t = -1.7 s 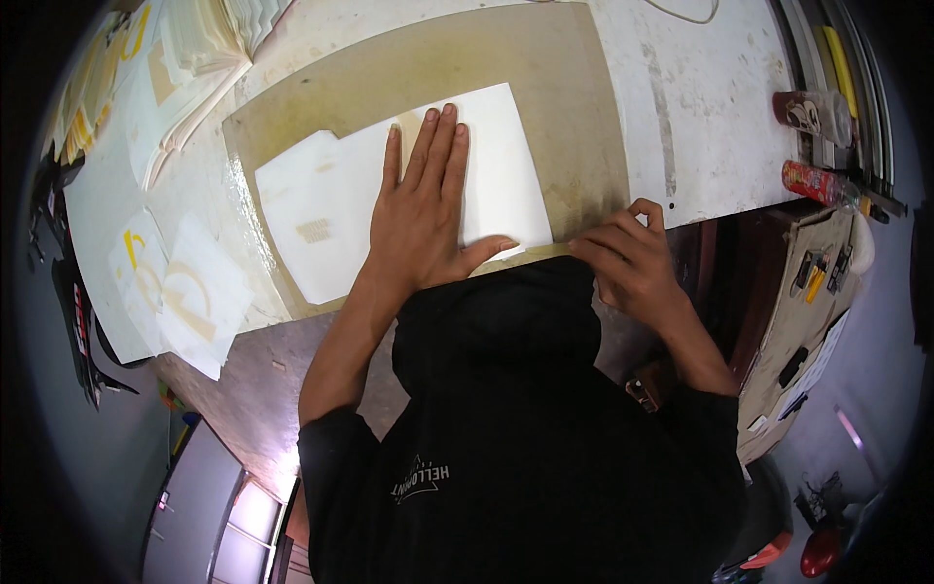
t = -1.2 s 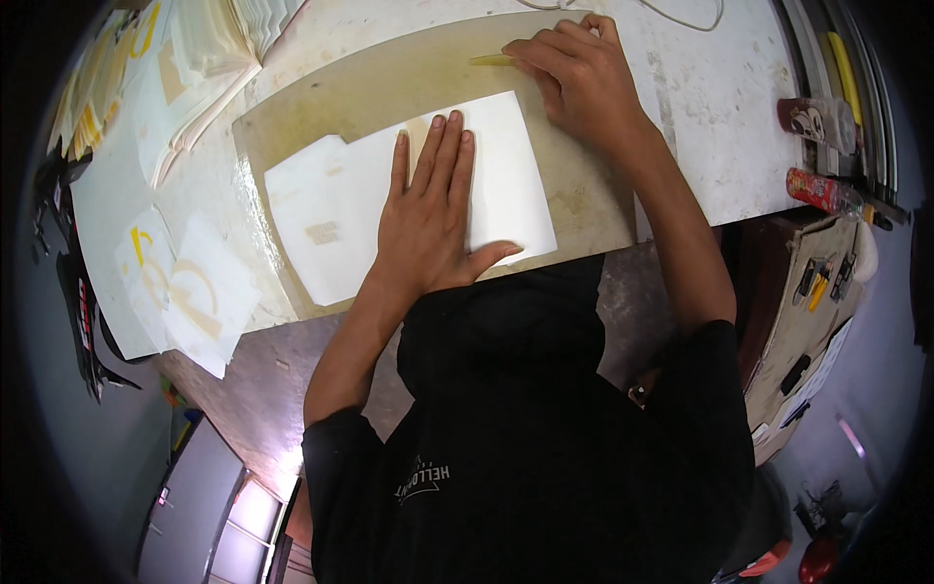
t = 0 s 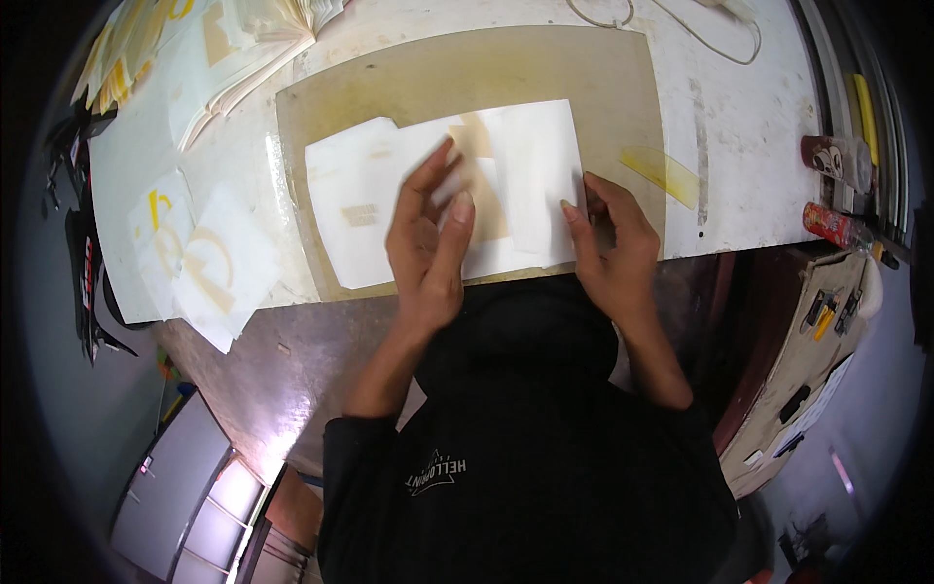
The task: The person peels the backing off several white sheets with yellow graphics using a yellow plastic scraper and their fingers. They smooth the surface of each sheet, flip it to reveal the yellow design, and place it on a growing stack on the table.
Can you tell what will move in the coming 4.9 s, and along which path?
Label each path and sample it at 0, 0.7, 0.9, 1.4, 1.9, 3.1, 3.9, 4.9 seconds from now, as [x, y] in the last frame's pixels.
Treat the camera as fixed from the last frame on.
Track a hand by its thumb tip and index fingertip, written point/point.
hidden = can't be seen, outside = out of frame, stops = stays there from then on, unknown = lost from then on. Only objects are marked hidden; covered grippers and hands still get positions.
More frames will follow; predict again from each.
stack of white sheets with yellow graphics: [458, 193] [466, 189] [472, 189] [485, 189] [488, 192] [489, 198] [457, 221] [481, 187]
left hand: [463, 202]/[443, 142] [502, 206]/[495, 166] [561, 215]/[564, 164] [559, 154]/[573, 114] [584, 175]/[585, 113] [363, 237]/[336, 167] [307, 278]/[277, 296] [367, 252]/[352, 248]
right hand: [570, 210]/[588, 180] [579, 203]/[591, 177] [578, 235]/[612, 180] [619, 213]/[621, 203] [619, 217]/[634, 219] [634, 216]/[639, 208] [638, 215]/[639, 200] [606, 209]/[613, 200]

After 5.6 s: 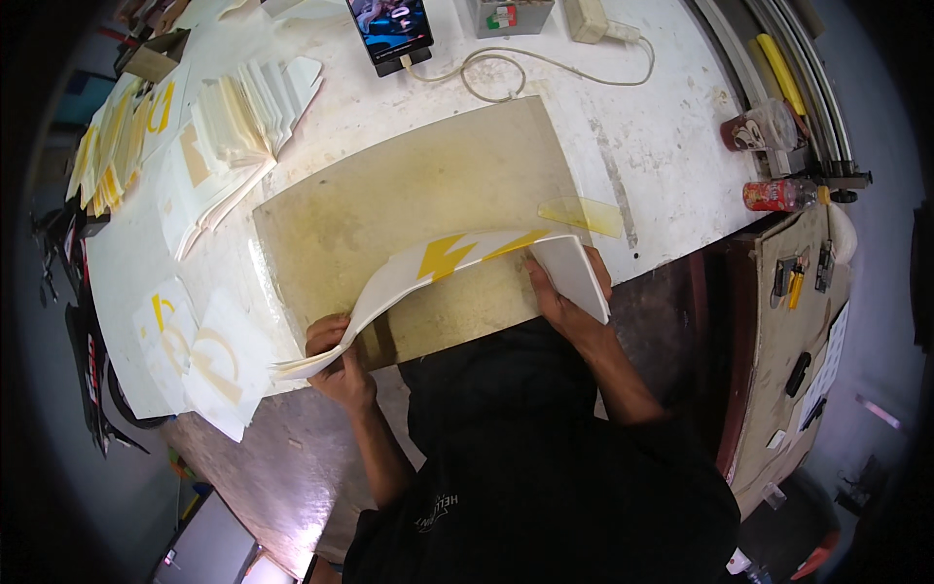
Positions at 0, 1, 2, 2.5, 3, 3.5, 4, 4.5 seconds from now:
stack of white sheets with yellow graphics: [432, 264] [435, 252] [436, 254] [438, 244] [428, 245] [440, 291] [460, 279] [458, 278]
left hand: [352, 330]/[342, 331] [333, 292]/[328, 284] [345, 313]/[299, 296] [369, 253]/[338, 249] [362, 296]/[331, 299] [388, 278]/[375, 248] [348, 374]/[325, 369] [381, 376]/[363, 373]
right hand: [537, 259]/[546, 257] [562, 244]/[564, 233] [561, 253]/[557, 242] [570, 265]/[572, 251] [545, 245]/[549, 232] [551, 264]/[552, 253] [579, 247]/[589, 227] [401, 255]/[399, 229]

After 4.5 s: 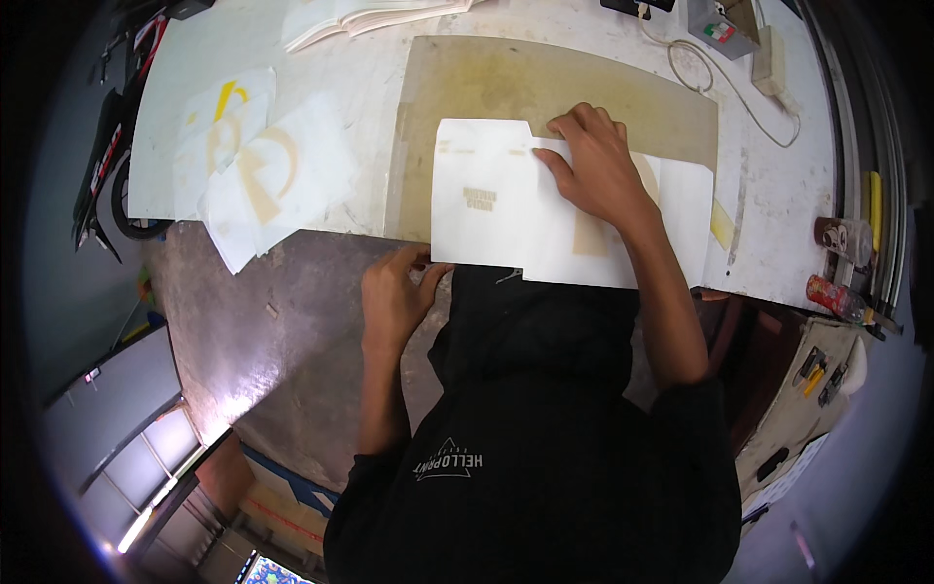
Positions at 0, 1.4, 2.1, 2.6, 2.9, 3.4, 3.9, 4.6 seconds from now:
stack of white sheets with yellow graphics: [569, 212] [566, 223] [566, 223] [569, 211] [560, 220] [502, 233] [570, 198] [560, 214]
left hand: [448, 266]/[429, 254] [513, 316]/[499, 298] [530, 312]/[516, 292] [563, 281]/[571, 286] [551, 277]/[555, 273] [479, 272]/[475, 257] [545, 206]/[530, 192] [507, 280]/[507, 276]
right hand: [545, 157]/[555, 134] [709, 312]/[721, 299] [662, 338]/[675, 331] [624, 162]/[625, 140] [622, 181]/[631, 153] [588, 261]/[605, 230] [604, 305]/[618, 294] [606, 284]/[600, 295]

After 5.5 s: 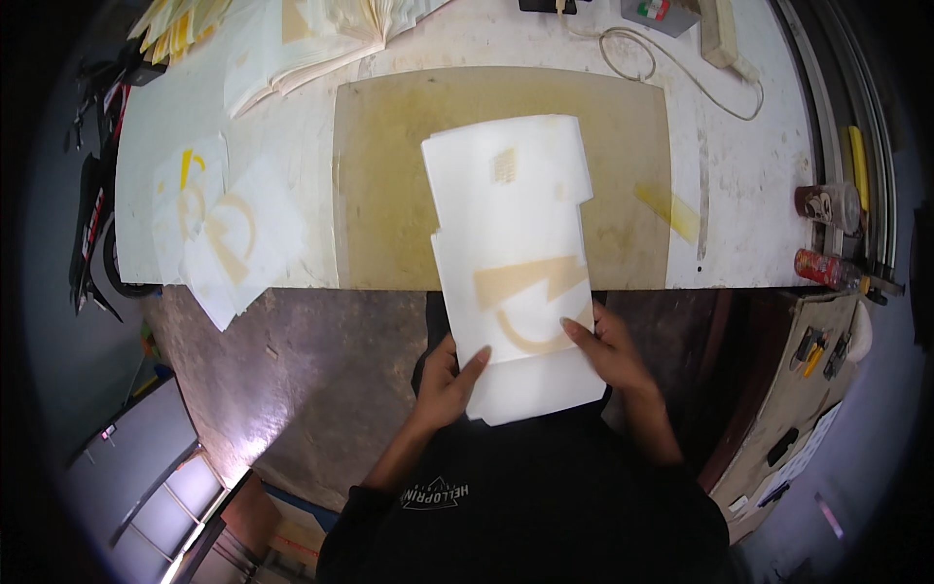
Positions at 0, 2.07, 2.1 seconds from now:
stack of white sheets with yellow graphics: [514, 260] [523, 212] [520, 212]
left hand: [483, 352]/[482, 330] [456, 322]/[435, 302] [456, 327]/[434, 306]
right hand: [563, 322]/[556, 303] [579, 321]/[580, 311] [580, 320]/[579, 310]

